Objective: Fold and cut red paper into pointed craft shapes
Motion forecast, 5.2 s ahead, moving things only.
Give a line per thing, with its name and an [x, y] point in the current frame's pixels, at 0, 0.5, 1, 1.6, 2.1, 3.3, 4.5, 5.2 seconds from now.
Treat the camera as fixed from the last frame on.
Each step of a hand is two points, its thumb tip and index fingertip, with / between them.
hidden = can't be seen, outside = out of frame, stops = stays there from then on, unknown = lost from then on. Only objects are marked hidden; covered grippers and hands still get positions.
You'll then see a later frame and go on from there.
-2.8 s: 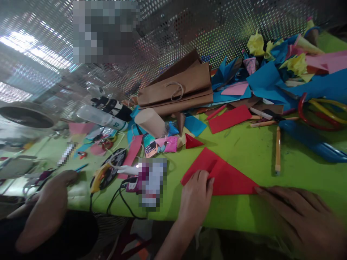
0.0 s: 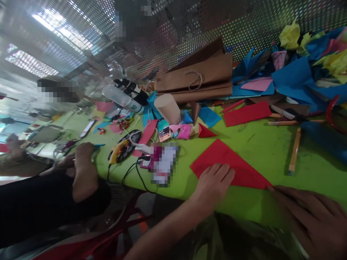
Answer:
red paper sheet: [228, 165] [227, 165] [227, 164] [228, 165] [224, 168] [240, 177] [237, 170] [227, 168]
left hand: [226, 178]/[234, 170] [245, 213]/[249, 182] [245, 212]/[247, 182] [216, 207]/[220, 181] [206, 202]/[207, 178] [212, 169]/[215, 153] [202, 155]/[203, 151] [200, 151]/[197, 142]
right hand: [289, 209]/[273, 190] [289, 207]/[271, 189] [255, 213]/[245, 190] [273, 217]/[263, 193] unknown

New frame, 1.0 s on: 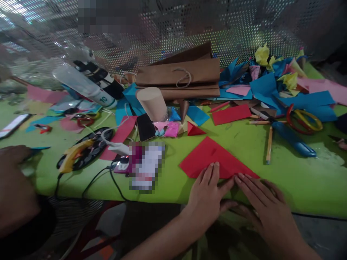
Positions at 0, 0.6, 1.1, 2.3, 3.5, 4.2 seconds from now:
red paper sheet: [217, 160] [218, 161] [215, 164] [230, 170] [229, 163] [221, 161]
left hand: [235, 202]/[235, 175] [209, 203]/[212, 177] [198, 200]/[199, 175] [204, 165]/[207, 149] [196, 151]/[196, 147] [195, 146]/[192, 138]
right hand: [243, 201]/[235, 181] [257, 202]/[249, 182] unknown

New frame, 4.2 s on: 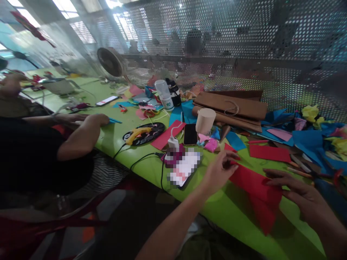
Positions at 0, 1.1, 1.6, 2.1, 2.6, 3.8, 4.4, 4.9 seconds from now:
red paper sheet: [259, 191] [268, 211] [267, 231] [264, 227] [260, 207] [261, 206] stops
left hand: [238, 167]/[237, 159] [255, 195]/[266, 195] [251, 212]/[258, 215] [246, 250]/[254, 222] [245, 226]/[245, 222] [249, 221]/[261, 220] [263, 256]/[271, 227] outside/[271, 231]
right hand: [280, 189]/[271, 184] [299, 227]/[295, 203] outside/[286, 241] outside/[287, 240] [299, 247]/[290, 237] [290, 231]/[296, 213] [291, 232]/[295, 213] [292, 259]/[286, 235]

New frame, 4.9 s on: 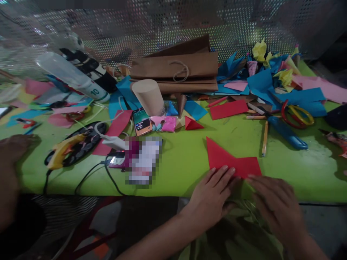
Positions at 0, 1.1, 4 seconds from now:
blue utility knife: [287, 133] [287, 133] [293, 209]
left hand: [237, 205]/[238, 179] [241, 181]/[240, 157] [233, 169]/[230, 166]
right hand: [255, 192]/[247, 178] [271, 179]/[266, 164] [298, 216]/[288, 195]

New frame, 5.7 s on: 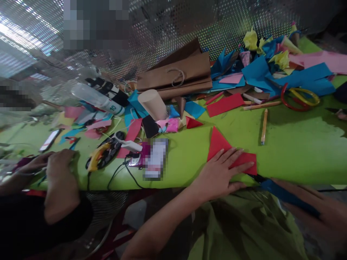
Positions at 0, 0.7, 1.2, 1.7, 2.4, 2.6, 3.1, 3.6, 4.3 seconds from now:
blue utility knife: [285, 195] [277, 195] [269, 193] [270, 194] [272, 194] [261, 193] [252, 192] [244, 191] [302, 130]
right hand: [289, 205]/[277, 181] [280, 203]/[272, 183] [276, 201]/[265, 178] unknown

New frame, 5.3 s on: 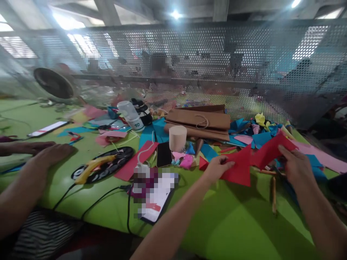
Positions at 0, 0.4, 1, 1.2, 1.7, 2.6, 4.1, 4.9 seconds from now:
red paper sheet: [236, 168] [237, 166] [243, 174] [239, 167] [248, 165] [236, 198] [234, 209] [233, 210]
red paper offcut strip: [271, 150] [256, 162] [267, 160] stops
left hand: [238, 162]/[233, 165] [234, 158]/[233, 165] [241, 168]/[236, 177] [233, 159]/[230, 169] [245, 185]/[239, 156] [226, 203]/[217, 180] [216, 214]/[213, 195] [215, 212]/[215, 207]
right hand: [278, 145]/[274, 148] [258, 160]/[254, 153] [266, 158]/[264, 158] [251, 167]/[249, 165] [253, 166]/[259, 170] [266, 218]/[248, 200] [255, 223]/[247, 212] [259, 227]/[247, 209]

